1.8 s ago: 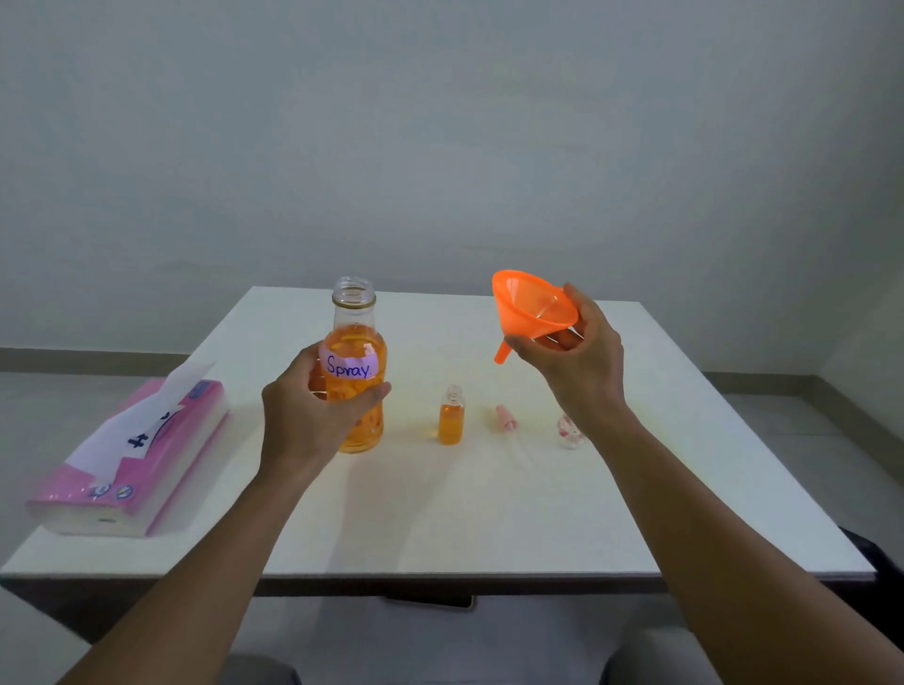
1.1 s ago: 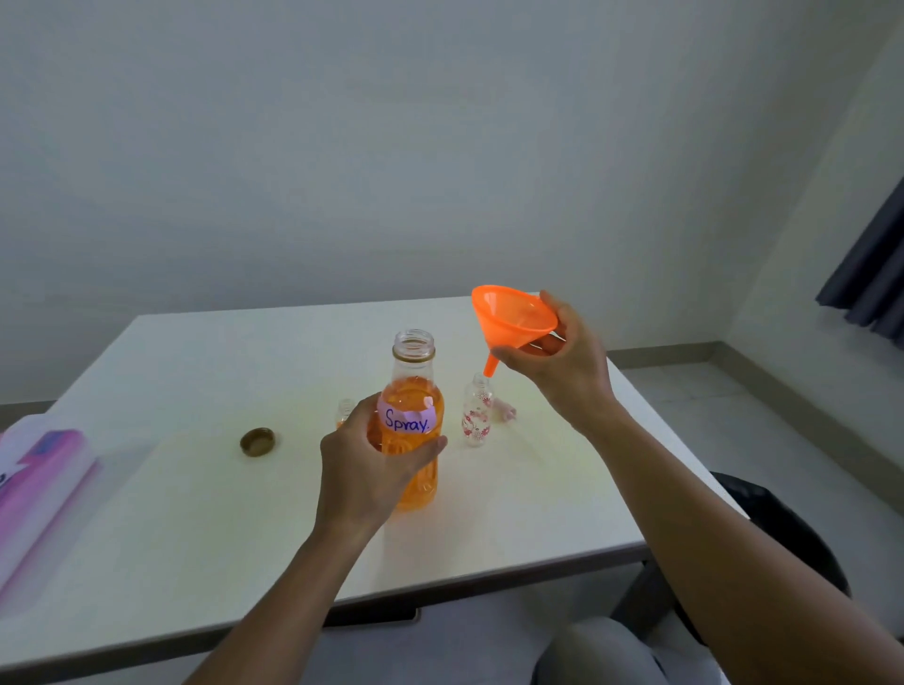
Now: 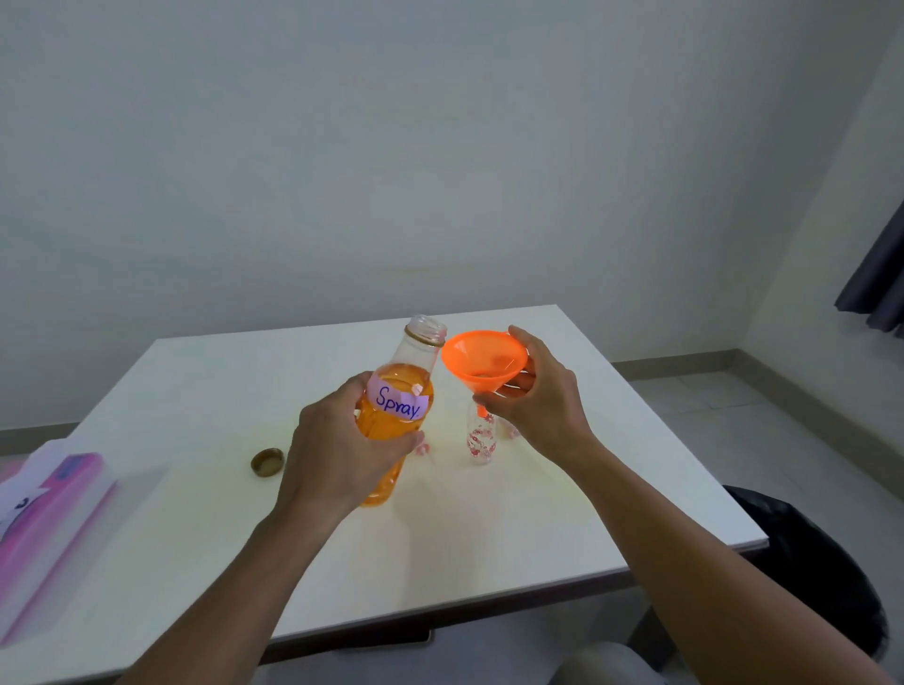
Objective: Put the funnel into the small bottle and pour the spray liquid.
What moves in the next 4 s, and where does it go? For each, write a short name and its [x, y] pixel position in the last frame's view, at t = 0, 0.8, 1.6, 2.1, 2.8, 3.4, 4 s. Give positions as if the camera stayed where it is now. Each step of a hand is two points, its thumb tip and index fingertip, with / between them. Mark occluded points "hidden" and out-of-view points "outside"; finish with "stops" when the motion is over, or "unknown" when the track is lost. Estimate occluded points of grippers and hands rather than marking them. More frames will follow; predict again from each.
large bottle labeled Spray: [395, 410] [396, 370] [402, 353] [403, 351] [396, 353] stops
left hand: [425, 425]/[372, 369] [401, 401]/[383, 339] [391, 381]/[390, 325] [388, 378]/[390, 322] [383, 376]/[386, 320] stops

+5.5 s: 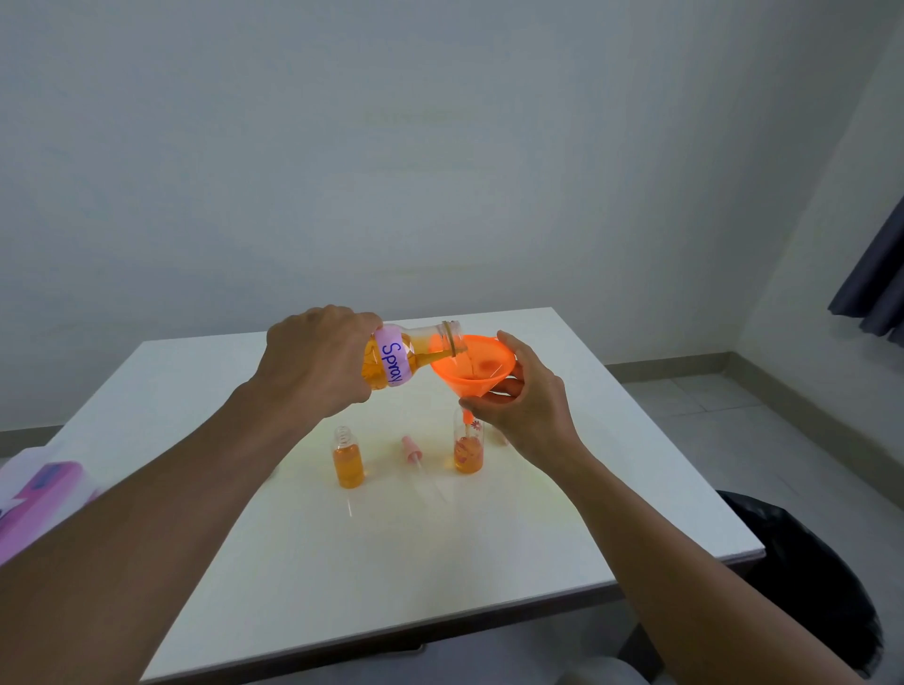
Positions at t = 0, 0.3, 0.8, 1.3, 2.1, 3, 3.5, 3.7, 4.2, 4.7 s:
large bottle labeled Spray: [381, 357] [381, 357] [380, 357] [380, 357] [381, 356] [379, 356] [380, 356] [379, 358] [377, 375] [361, 371]
left hand: [364, 382]/[372, 327] [360, 380]/[368, 328] [359, 381]/[368, 324] [360, 381]/[369, 324] [360, 379]/[369, 323] [358, 379]/[369, 323] [359, 381]/[368, 325] [359, 386]/[367, 332] [388, 407]/[366, 345] [398, 385]/[351, 338]

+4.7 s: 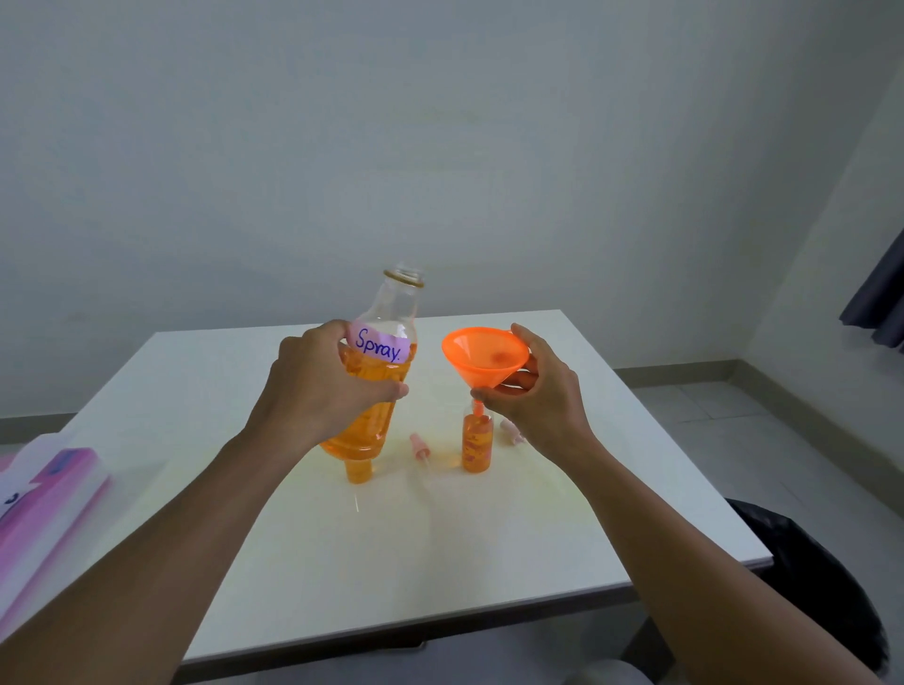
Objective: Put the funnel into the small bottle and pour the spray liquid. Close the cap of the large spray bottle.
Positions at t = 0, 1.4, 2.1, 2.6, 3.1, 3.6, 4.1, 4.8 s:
large bottle labeled Spray: [374, 367] [168, 418] [170, 419] [170, 409] [166, 404] [168, 406] [155, 407] [149, 406]
orange plastic funnel: [484, 359] [466, 366] [470, 352] [251, 333] [234, 396] [227, 403] stops
gold bottle cap: [275, 462] [275, 462] [275, 462] [275, 462] [275, 462] [275, 462] [266, 462] [144, 330]
left hand: [411, 382]/[364, 335] [211, 415]/[148, 400] [206, 446]/[143, 425] [200, 439]/[150, 417] [187, 433]/[147, 413] [189, 432]/[149, 413] [183, 412]/[125, 383] [167, 382]/[131, 364]
right hand: [475, 395]/[515, 327] [472, 400]/[509, 329] [472, 385]/[515, 312] [266, 362]/[310, 291] [256, 421]/[282, 372] [258, 414]/[291, 372] [236, 453]/[247, 431] [133, 341]/[126, 316]

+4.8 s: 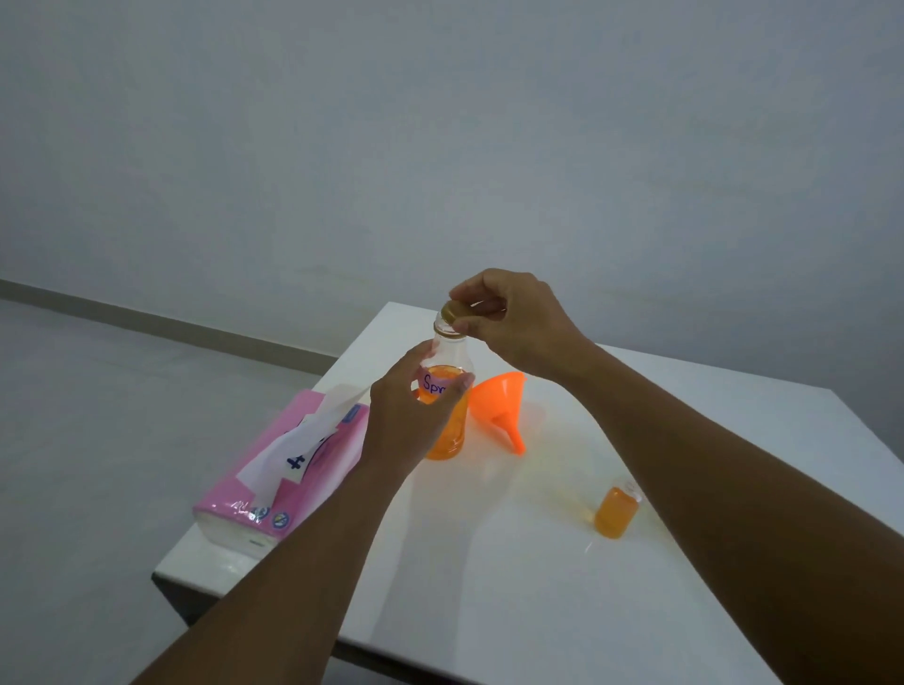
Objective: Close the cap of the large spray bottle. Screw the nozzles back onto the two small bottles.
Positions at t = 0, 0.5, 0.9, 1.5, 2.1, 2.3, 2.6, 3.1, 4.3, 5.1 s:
pink spray nozzle with tube: [679, 518] [679, 518] [679, 518] [679, 518] [679, 518] [679, 518] hidden hidden [676, 469] [666, 423]
left hand: [468, 371]/[430, 340] [467, 370]/[432, 341] [467, 370]/[431, 341] [463, 400]/[429, 352] [461, 418]/[433, 366] [463, 421]/[438, 376] [465, 420]/[438, 374] [451, 452]/[413, 417] [639, 518]/[617, 479] [641, 521]/[614, 485]
right hand: [458, 323]/[455, 297] [443, 321]/[466, 325] [433, 331]/[468, 326] [458, 321]/[448, 315] [458, 333]/[441, 313] [453, 332]/[448, 319] [437, 326]/[489, 323] [502, 362]/[516, 319] [685, 466]/[679, 443] [662, 438]/[668, 399]

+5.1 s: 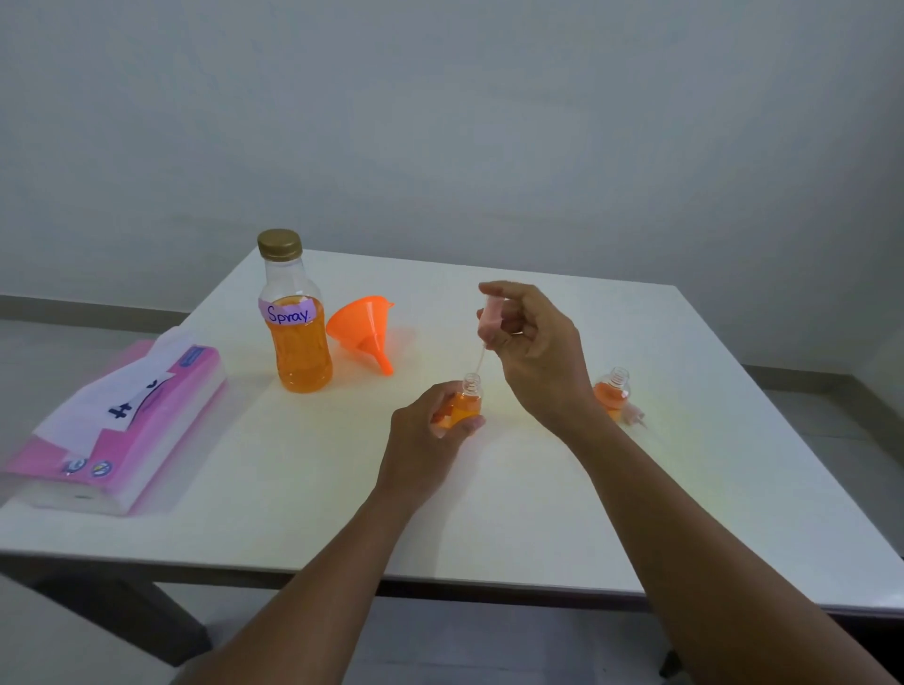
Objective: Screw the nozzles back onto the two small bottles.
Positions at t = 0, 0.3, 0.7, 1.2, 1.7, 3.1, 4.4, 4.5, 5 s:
small plain clear bottle: [463, 404] [463, 404] [461, 406] [462, 407] [462, 406] [462, 406] [376, 402] [321, 404] [289, 411]
pink spray nozzle with tube: [490, 319] [474, 362] [472, 371] [472, 371] [472, 370] [472, 372] [376, 368] [321, 367] [284, 372]
left hand: [481, 412]/[462, 386] [482, 413]/[465, 387] [479, 412]/[472, 388] [481, 414]/[470, 391] [479, 414]/[471, 394] [480, 413]/[464, 393] [391, 411]/[377, 394] [346, 413]/[325, 390] [325, 423]/[276, 393]
right hand: [484, 333]/[484, 295] [469, 374]/[469, 328] [461, 380]/[467, 345] [474, 385]/[474, 342] [467, 382]/[468, 343] [469, 384]/[467, 338] [495, 415]/[495, 387] [499, 435]/[493, 412] [515, 468]/[500, 453]

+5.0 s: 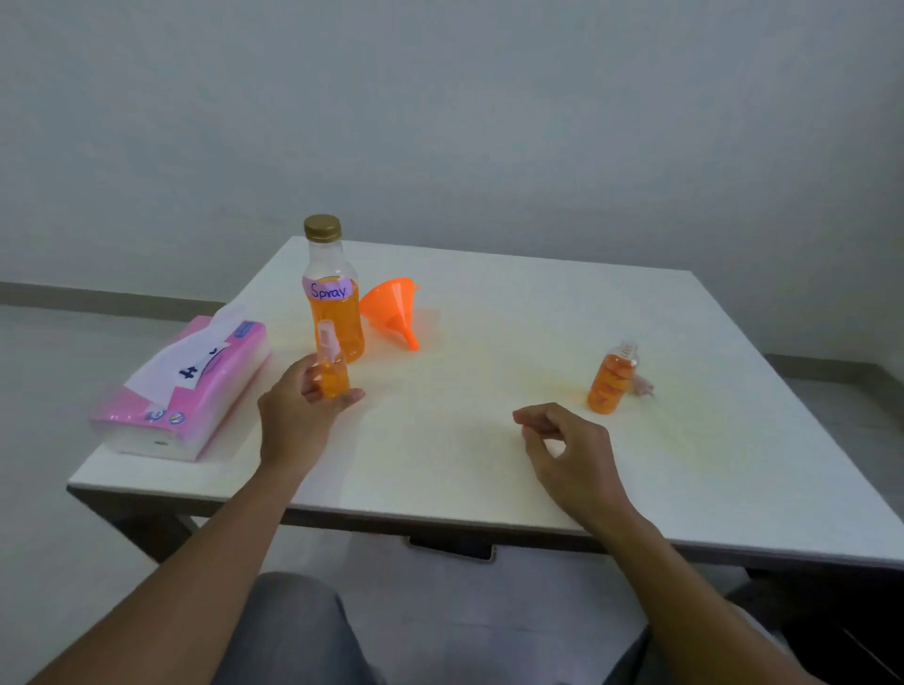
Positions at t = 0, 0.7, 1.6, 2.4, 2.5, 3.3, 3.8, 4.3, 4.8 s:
small patterned clear bottle: [613, 379] [613, 379] [615, 380] [615, 381] [614, 381] [611, 379] [608, 378] [592, 386] [491, 400]
pink spray nozzle with tube: [641, 386] hidden [711, 265] [633, 331] [633, 335] [629, 342] [624, 340] [612, 346] [510, 365]
left hand: [363, 387]/[319, 361] [593, 404]/[568, 371] [621, 398]/[599, 367] [627, 398]/[606, 365] [626, 397]/[606, 367] [617, 396]/[606, 367] [618, 396]/[601, 373] [618, 398]/[593, 373] [514, 418]/[488, 383]
right hand: [533, 427]/[520, 413] [636, 375]/[654, 369] [694, 274]/[696, 256] [634, 335]/[624, 318] [634, 341]/[621, 325] [620, 352]/[629, 308] [623, 349]/[619, 317] [613, 358]/[609, 320] [502, 366]/[505, 347]

